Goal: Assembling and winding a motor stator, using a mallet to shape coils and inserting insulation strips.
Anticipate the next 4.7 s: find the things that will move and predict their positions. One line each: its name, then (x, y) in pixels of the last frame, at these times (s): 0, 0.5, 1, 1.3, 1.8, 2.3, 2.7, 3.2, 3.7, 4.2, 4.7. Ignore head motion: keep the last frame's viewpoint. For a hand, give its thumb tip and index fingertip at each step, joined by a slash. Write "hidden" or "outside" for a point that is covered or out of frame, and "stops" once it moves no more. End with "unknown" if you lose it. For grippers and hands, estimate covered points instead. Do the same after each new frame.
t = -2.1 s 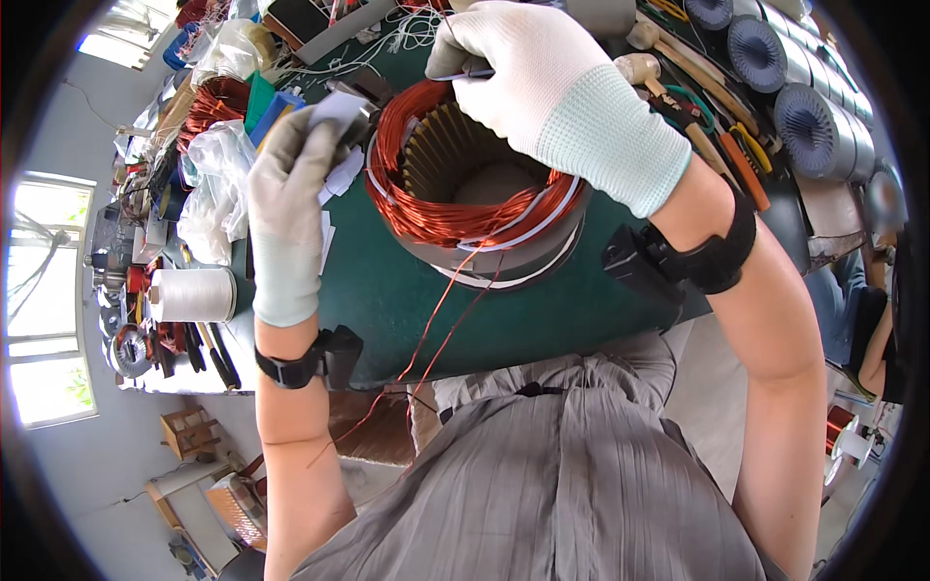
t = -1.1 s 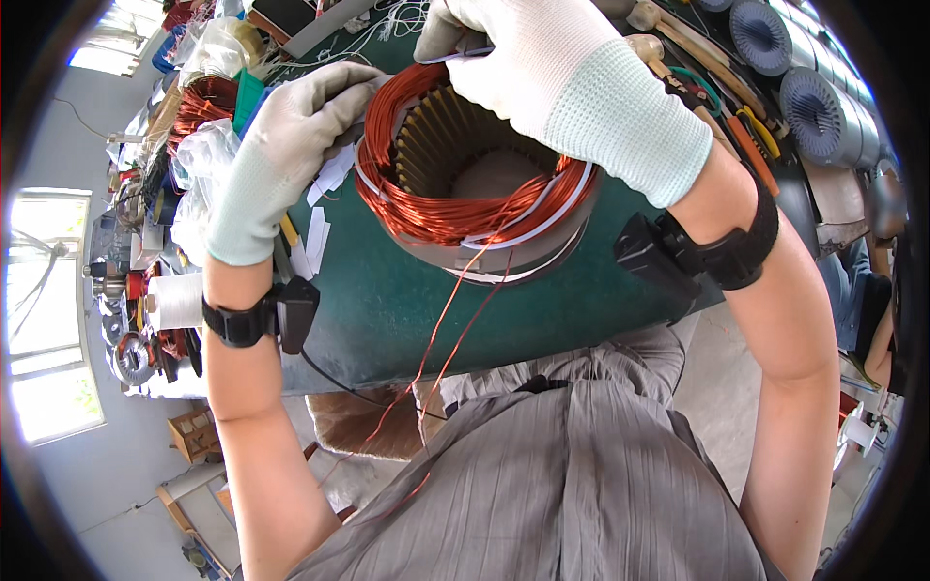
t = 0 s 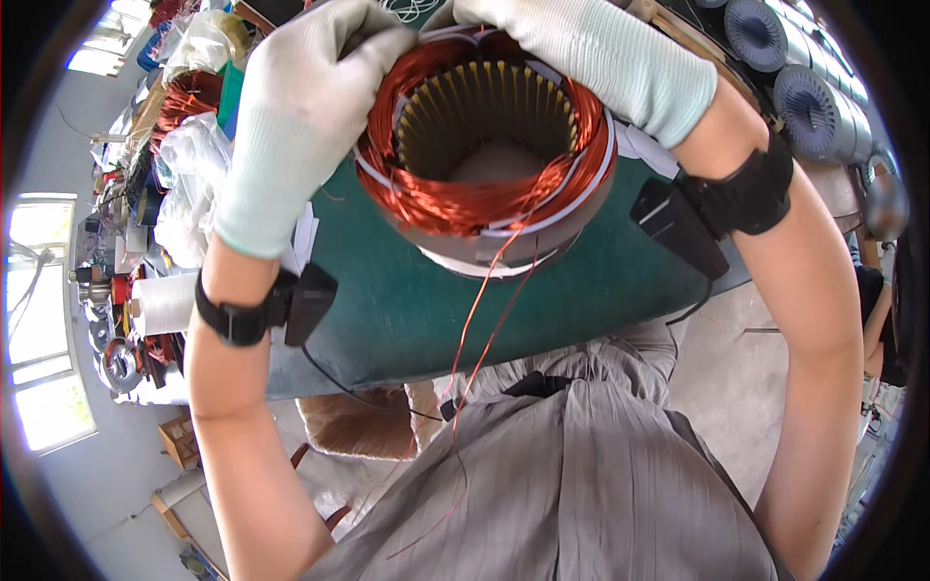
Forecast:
motor stator with copper windings: (484, 148) (512, 149) (496, 153) (497, 147) (486, 149) (489, 151) (485, 151) (488, 156) (486, 156) (483, 165) (478, 162)
left hand: (395, 35)/(388, 36) (448, 19)/(435, 21) (430, 29)/(423, 33) (429, 37)/(427, 37) (461, 48)/(442, 38) (459, 17)/(474, 35) (376, 65)/(393, 47) (385, 58)/(383, 54) (357, 67)/(366, 86) (359, 104)/(367, 95) (346, 105)/(358, 82)
right hand: (477, 31)/(475, 41) (473, 17)/(468, 46) (464, 20)/(455, 48) (465, 12)/(447, 38) (628, 143)/(606, 111) (497, 19)/(466, 1) (492, 29)/(472, 14) (447, 54)/(478, 38) (449, 50)/(478, 36) (437, 55)/(466, 37) (449, 52)/(448, 38)

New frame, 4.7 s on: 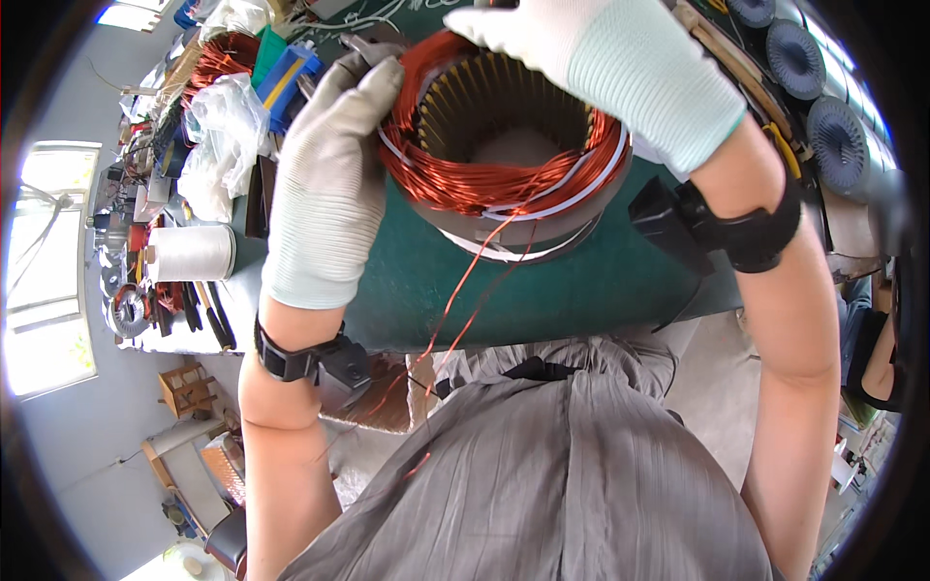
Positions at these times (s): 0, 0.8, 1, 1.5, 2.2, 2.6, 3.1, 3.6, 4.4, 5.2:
motor stator with copper windings: (503, 139) (531, 120) (531, 117) (524, 109) (508, 123) (520, 123) stops
white insulation paper piece: hidden (685, 161) (676, 156) (671, 158) outside (375, 70) (388, 53) (418, 32) hidden (448, 21)
left hand: (381, 71)/(396, 51) (506, 217)/(495, 148) (543, 218)/(546, 133) (549, 232)/(544, 136) outside (368, 68)/(396, 58) (374, 60)/(394, 49) (400, 17)/(412, 22) (447, 25)/(464, 18) (419, 18)/(432, 14)
right hand: (488, 31)/(488, 18) (747, 146)/(736, 127) (673, 170)/(682, 151) (687, 157)/(684, 153) outside (583, 14)/(568, 21) (527, 21)/(536, 27) (525, 14)/(527, 11) (518, 15)/(504, 8) (503, 24)/(501, 16)

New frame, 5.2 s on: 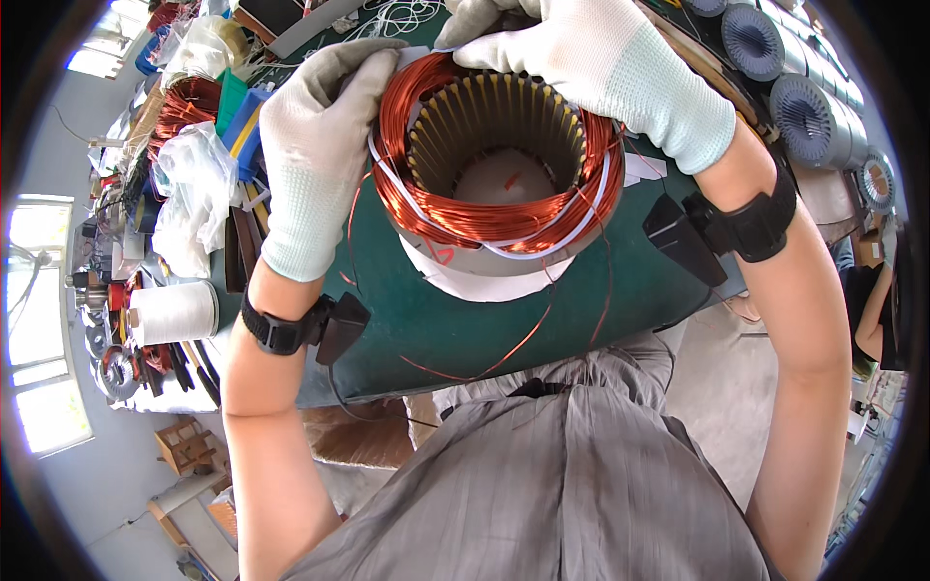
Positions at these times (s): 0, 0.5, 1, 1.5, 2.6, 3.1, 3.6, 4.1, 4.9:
motor stator with copper windings: (497, 160) (499, 153) (506, 152) (491, 159) (486, 152) (500, 154) (501, 141) (494, 130) (494, 130)
white insulation paper piece: (645, 167) (645, 167) (645, 167) (645, 167) (645, 167) (645, 167) (631, 164) (674, 249) (680, 247)
left hand: (382, 56)/(393, 50) (409, 43)/(416, 31) (413, 32)/(416, 30) (436, 44)/(428, 49) (427, 48)/(435, 44) (479, 272)/(466, 192) (414, 214)/(408, 136) (333, 174)/(310, 103) (194, 48)/(254, 21)
right hand: (471, 56)/(467, 47) outside/(471, 19) (492, 44)/(475, 37) (444, 30)/(444, 56) (473, 17)/(462, 44) (748, 172)/(732, 169) (651, 175)/(649, 177) (736, 140)/(730, 141) (689, 236)/(684, 230)

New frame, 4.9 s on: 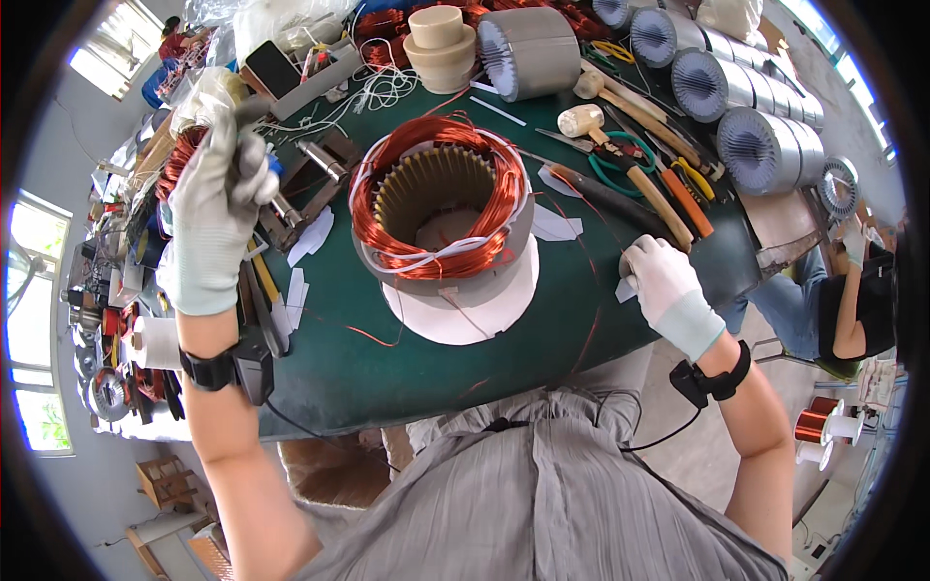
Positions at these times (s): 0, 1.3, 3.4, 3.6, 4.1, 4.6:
motor stator with copper windings: (442, 206) (442, 206) (436, 208) (422, 215) stops
white insulation paper piece: (626, 289) hidden (380, 92) (333, 124) (290, 179) (308, 183)
left hand: (219, 121)/(264, 102) (486, 300)/(541, 212) (351, 118)/(359, 108) (309, 131)/(322, 126) (280, 194)/(287, 175) (291, 177)/(294, 164)
right hand: (636, 279)/(630, 274) (519, 289)/(518, 136) (441, 133)/(448, 109) (405, 136)/(417, 118) (386, 136)/(401, 120) (379, 136)/(402, 117)

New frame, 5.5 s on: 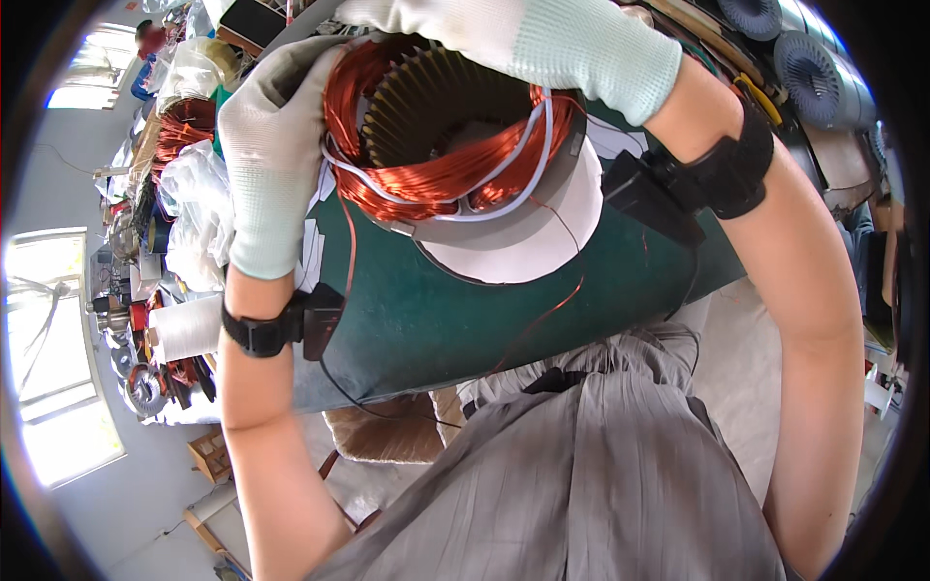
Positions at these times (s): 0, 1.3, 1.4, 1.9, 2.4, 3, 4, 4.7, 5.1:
motor stator with copper windings: (450, 134) (454, 132) (471, 123) (441, 141) (458, 123) (456, 121) (434, 157) (448, 155) (455, 147)
left hand: (334, 50)/(339, 44) (341, 39)/(347, 34) (361, 25)/(363, 20) (325, 70)/(321, 68) (352, 40)/(354, 52) (357, 56)/(346, 49) (374, 202)/(374, 172) (461, 257)/(451, 188) (481, 260)/(452, 227)
right hand: (354, 7)/(420, 27) (390, 28)/(384, 45) (395, 9)/(411, 34) (369, 19)/(392, 48) (421, 17)/(422, 2) (403, 47)/(386, 27) (455, 242)/(424, 194) (599, 202)/(586, 168) (596, 254)/(586, 204)

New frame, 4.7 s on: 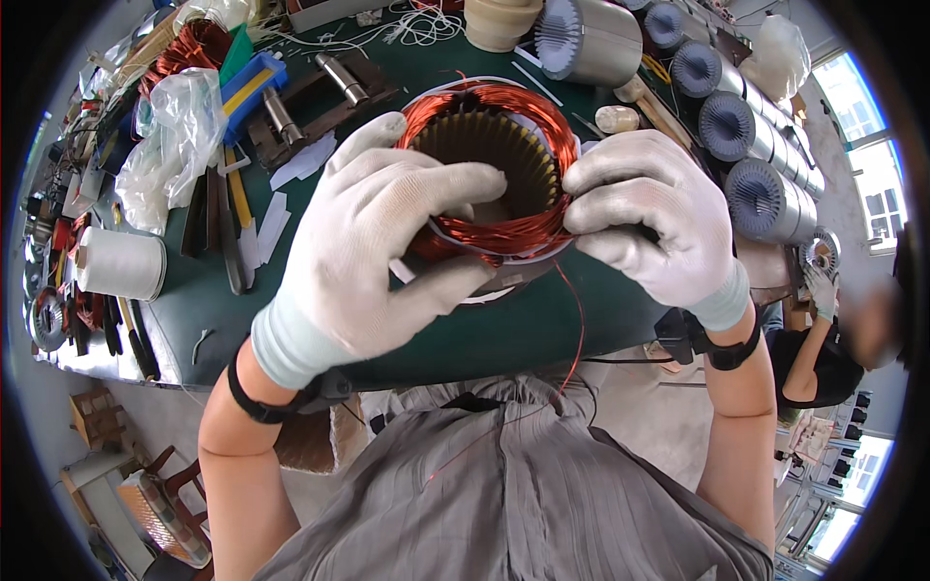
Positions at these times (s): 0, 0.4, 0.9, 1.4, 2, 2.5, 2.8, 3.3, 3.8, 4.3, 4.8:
left hand: (460, 264)/(487, 206) (469, 273)/(472, 237) (516, 257)/(512, 199) (517, 258)/(507, 231) (522, 273)/(513, 236) (543, 275)/(526, 234) (542, 275)/(527, 231) (525, 275)/(523, 224) (516, 283)/(507, 227) (515, 317)/(497, 240) (460, 261)/(453, 217)
right hand: (582, 250)/(585, 224) (570, 287)/(572, 249) (568, 259)/(591, 200) (585, 224)/(607, 184) (589, 234)/(617, 165) (574, 212)/(595, 180) (566, 211)/(589, 201) (569, 238)/(582, 213) (581, 254)/(566, 190) (562, 266)/(554, 233) (567, 221)/(539, 212)

